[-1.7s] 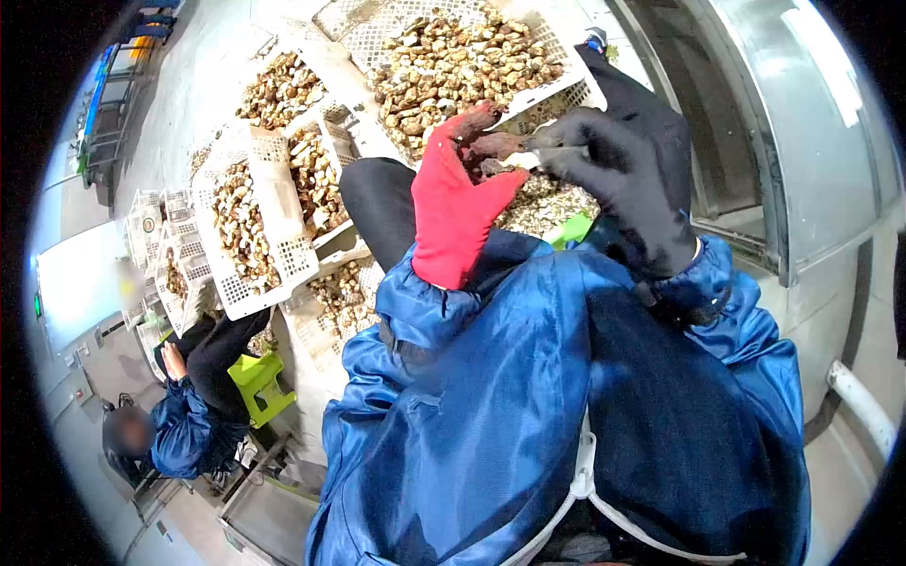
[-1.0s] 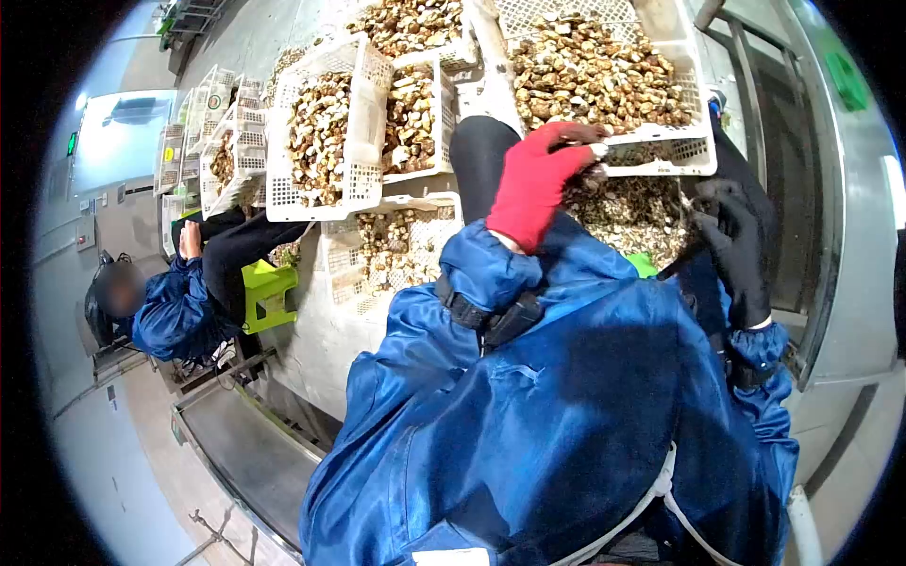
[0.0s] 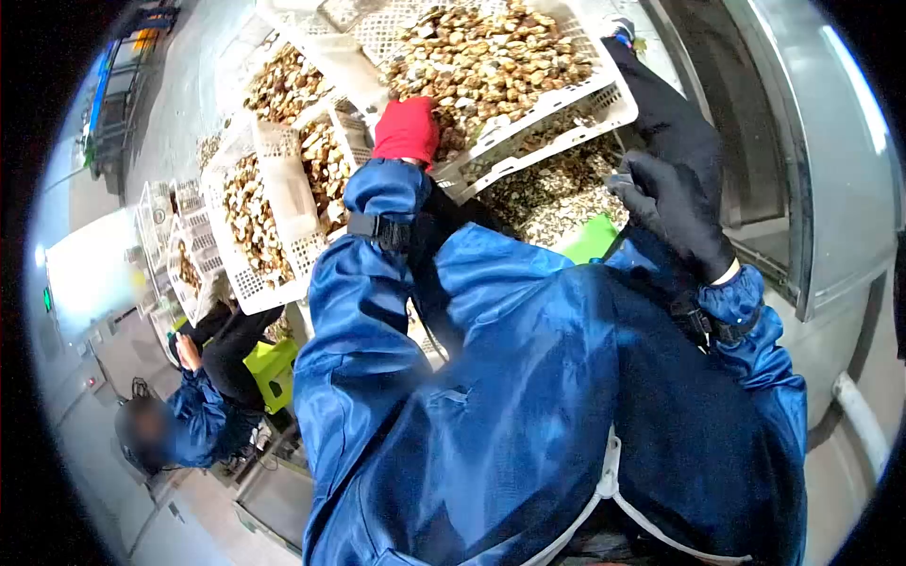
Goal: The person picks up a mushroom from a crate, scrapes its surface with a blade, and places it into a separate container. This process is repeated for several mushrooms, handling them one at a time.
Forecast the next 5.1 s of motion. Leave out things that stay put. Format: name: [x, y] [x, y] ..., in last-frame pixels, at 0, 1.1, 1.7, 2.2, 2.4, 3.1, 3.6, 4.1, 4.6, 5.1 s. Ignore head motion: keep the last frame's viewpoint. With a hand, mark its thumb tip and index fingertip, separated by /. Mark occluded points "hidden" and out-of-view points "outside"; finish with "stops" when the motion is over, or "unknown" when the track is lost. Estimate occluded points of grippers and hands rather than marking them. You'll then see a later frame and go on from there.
small metal blade: [619, 178] [627, 152] [599, 190] [587, 232] [591, 212] [630, 198] [590, 231] [591, 213] [625, 184] [628, 176]
thick-stemmed brown and white mushroom: hidden [424, 86] [555, 186] [554, 201] [563, 216] [555, 215] [555, 213] [558, 216] [542, 193] hidden
left hand: [432, 123]/[434, 105] [435, 81]/[432, 65] [560, 210]/[558, 168] [558, 234]/[542, 174] [569, 245]/[555, 192] [565, 243]/[570, 192] [567, 229]/[549, 165] [546, 230]/[552, 167] [533, 203]/[549, 181] [296, 93]/[317, 73]
right hand: [621, 184]/[630, 184] [633, 157]/[634, 152] [599, 190]/[590, 174] [583, 241]/[594, 227] [597, 223]/[611, 213] [628, 194]/[631, 188] [599, 238]/[594, 213] [591, 221]/[599, 208] [626, 193]/[624, 168] [634, 184]/[633, 164]

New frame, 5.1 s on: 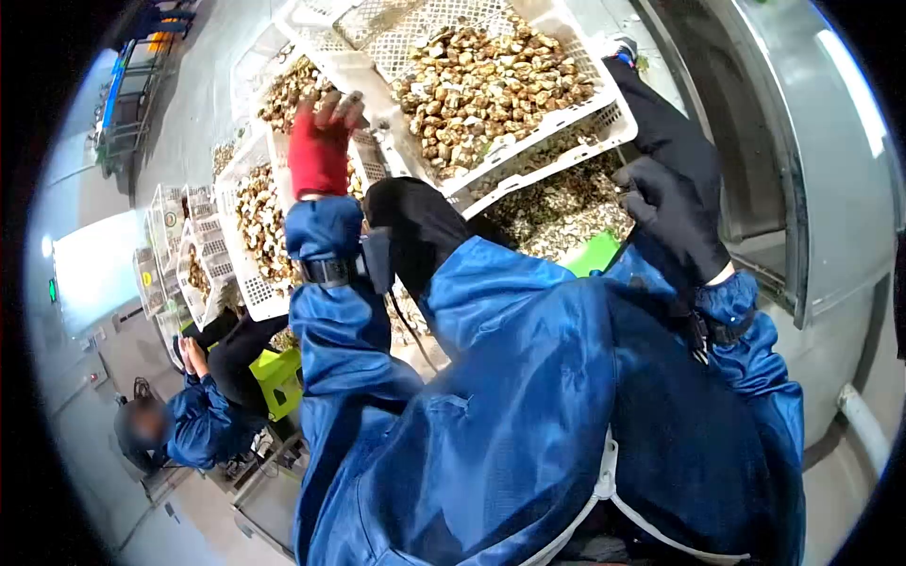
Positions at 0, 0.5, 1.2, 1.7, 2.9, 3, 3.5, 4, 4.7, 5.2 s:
small metal blade: [624, 191] [634, 196] [577, 208] [586, 231] [647, 216] [648, 214] [611, 222] [618, 219] [609, 237] [609, 214]
brown-capped mushroom: hidden hidden [544, 193] [553, 215] [604, 229] [601, 229] [575, 227] [582, 224] [559, 232] [573, 231]
left hand: [316, 107]/[336, 89] [477, 160]/[462, 146] [548, 236]/[530, 185] [538, 237]/[545, 208] [544, 246]/[540, 193] [558, 257]/[548, 179] [588, 246]/[574, 203] [565, 233]/[569, 211] [543, 209]/[576, 217] [555, 220]/[571, 222]
right hand: [630, 199]/[630, 180] [639, 193]/[639, 184] [586, 212]/[582, 192] [590, 226]/[590, 213] [648, 222]/[644, 205] [647, 221]/[642, 207] [611, 230]/[608, 217] [614, 230]/[616, 217] [608, 242]/[613, 231] [608, 223]/[608, 212]

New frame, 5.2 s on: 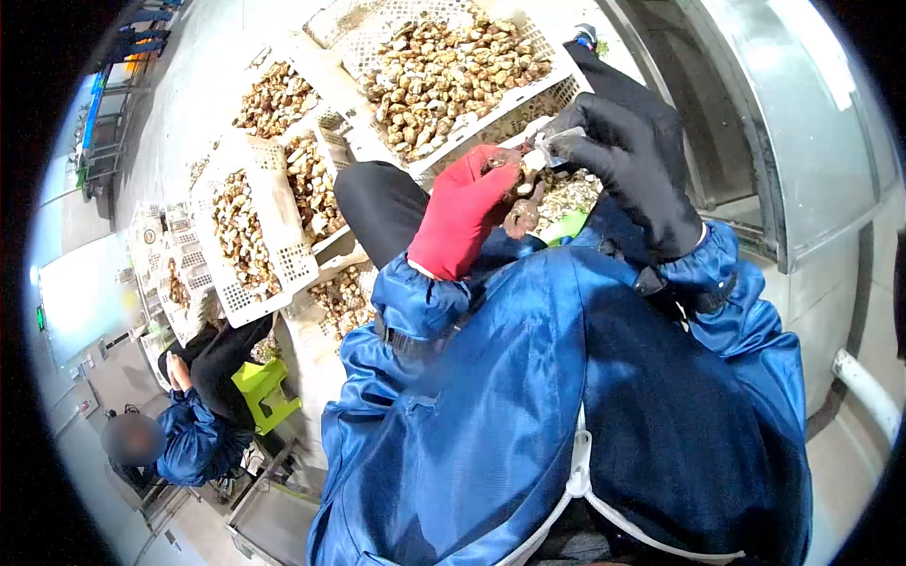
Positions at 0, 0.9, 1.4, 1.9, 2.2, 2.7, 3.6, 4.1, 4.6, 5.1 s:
small metal blade: [561, 143] [578, 129] [579, 130] [597, 136] [581, 108] [538, 141] [550, 143] [539, 157] [551, 142] [550, 143]
slim cream mushroom: hidden hidden hidden hidden [465, 114] [508, 146] [509, 167] [507, 166] [522, 164] [521, 165]
left hand: [509, 158]/[528, 164] [364, 176]/[359, 152] [388, 111]/[393, 110] [415, 119]/[408, 110] [457, 107]/[458, 98] [509, 161]/[502, 127] [516, 185]/[488, 109] [501, 181]/[504, 116] [503, 166]/[517, 160] [510, 173]/[508, 154]
right hand: [560, 149]/[560, 143] [590, 147]/[585, 126] [591, 136]/[591, 127] [599, 138]/[602, 132] [578, 110]/[581, 107] [544, 143]/[545, 132] [541, 145]/[547, 140] [544, 138]/[543, 141] [551, 140]/[549, 140] [550, 143]/[551, 142]

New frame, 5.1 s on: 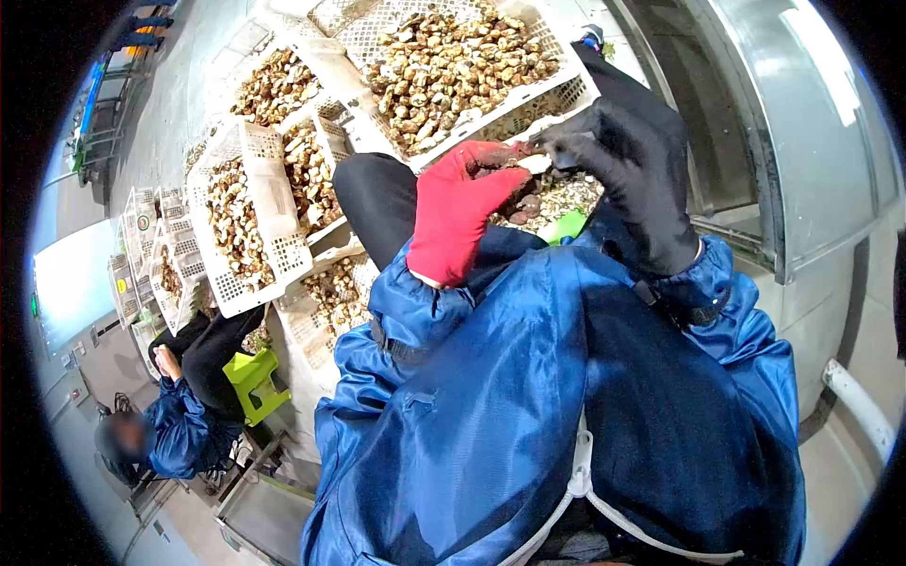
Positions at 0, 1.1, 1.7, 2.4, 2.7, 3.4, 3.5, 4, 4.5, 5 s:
small metal blade: [565, 146] [566, 150] [552, 154] [580, 147] [576, 150] [567, 155] [552, 153] [615, 144] [567, 126] [549, 155]
slim cream mushroom: [532, 166] [537, 164] [523, 157] [478, 170] [367, 183] hidden hidden hidden hidden hidden
tan and white mushroom: hidden hidden hidden hidden hidden hidden hidden hidden [481, 107] [506, 149]
left hand: [521, 173]/[519, 153] [521, 171]/[512, 146] [529, 172]/[494, 113] [460, 173]/[476, 152] [374, 202]/[365, 173] [287, 275]/[270, 261] [297, 236]/[285, 216] [427, 116]/[420, 112] [468, 110]/[475, 90] [516, 164]/[483, 111]
right hand: [566, 146]/[565, 145] [568, 146]/[571, 146] [558, 161]/[555, 145] [579, 143]/[573, 129] [576, 154]/[578, 151] [561, 156]/[566, 152] [550, 160]/[560, 157] [613, 151]/[620, 149] [571, 121]/[566, 126] [549, 155]/[553, 151]

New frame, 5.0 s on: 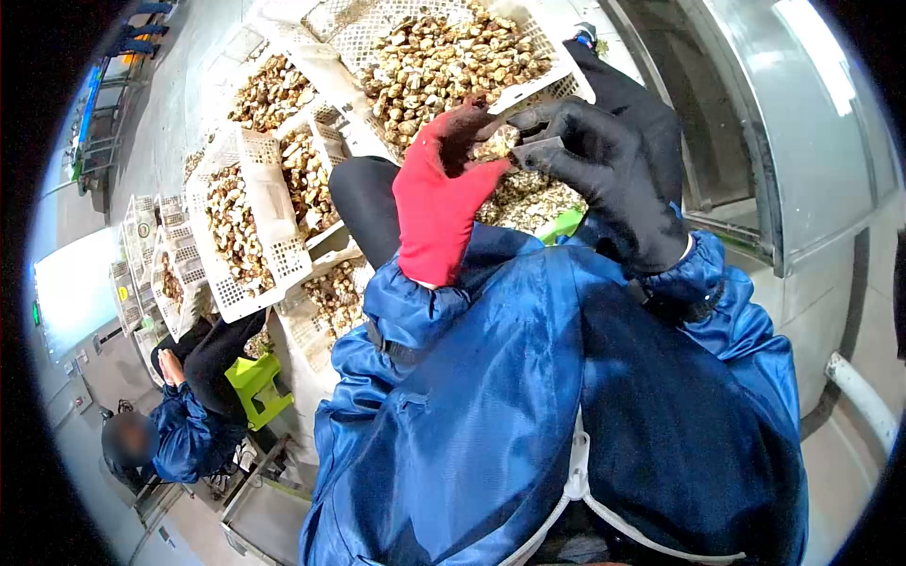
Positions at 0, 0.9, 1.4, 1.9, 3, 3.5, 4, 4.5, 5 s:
small metal blade: [535, 151] [554, 145] [546, 160] [554, 143] [585, 132] [577, 147] [566, 139] [605, 127] [517, 111]
tan and white mushroom: [493, 147] [518, 165] [518, 161] [513, 160] [300, 215] [316, 201] hidden hidden hidden
left hand: [503, 162]/[469, 110] [508, 187]/[504, 121] [513, 171]/[500, 127] [514, 169]/[498, 139] [304, 221]/[294, 200] [291, 202]/[299, 192] [341, 114]/[340, 100] [411, 89]/[395, 82] [452, 123]/[454, 101]
right hand: [535, 151]/[539, 148] [554, 138]/[558, 139] [549, 164]/[542, 148] [554, 140]/[549, 130] [580, 134]/[588, 127] [571, 156]/[576, 154] [561, 153]/[568, 149] [603, 132]/[612, 132] [518, 109]/[524, 107]

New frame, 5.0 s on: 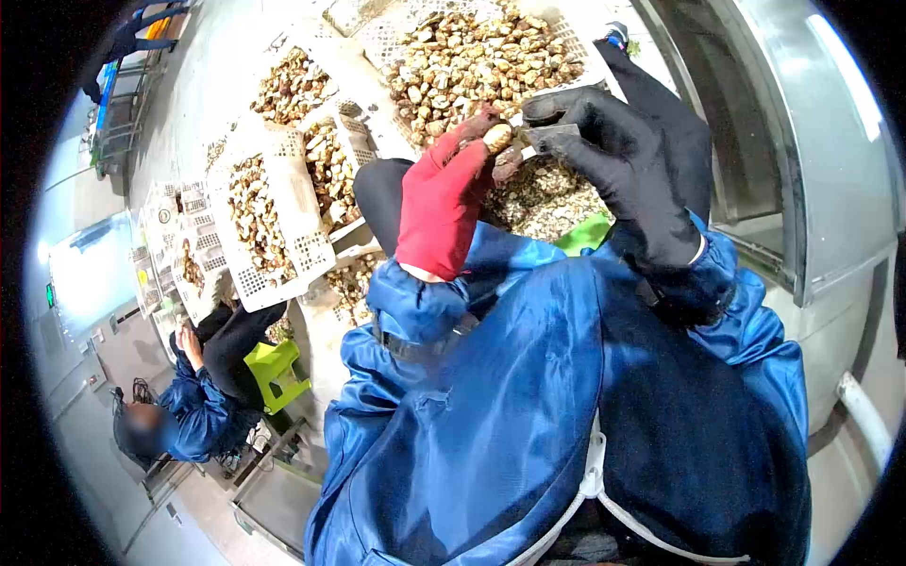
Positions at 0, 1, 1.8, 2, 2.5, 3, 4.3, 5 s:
small metal blade: [551, 137] [565, 181] [570, 178] [577, 167] [571, 183] [569, 182] [565, 188] [595, 151]
yellowish mushroom: [497, 137] [530, 163] [530, 175] [535, 183] [539, 173] [533, 177] [536, 178] [522, 176]
left hand: [482, 143]/[484, 116] [528, 181]/[516, 144] [532, 191]/[510, 136] [529, 198]/[521, 143] [522, 184]/[527, 153] [529, 190]/[519, 158] [541, 192]/[519, 156] [515, 184]/[513, 154]
right hand: [552, 136]/[558, 133] [569, 180]/[589, 181] [567, 180]/[570, 170] [576, 171]/[573, 158] [574, 189]/[568, 172] [571, 184]/[576, 177] [569, 187]/[579, 185] [596, 159]/[590, 148]

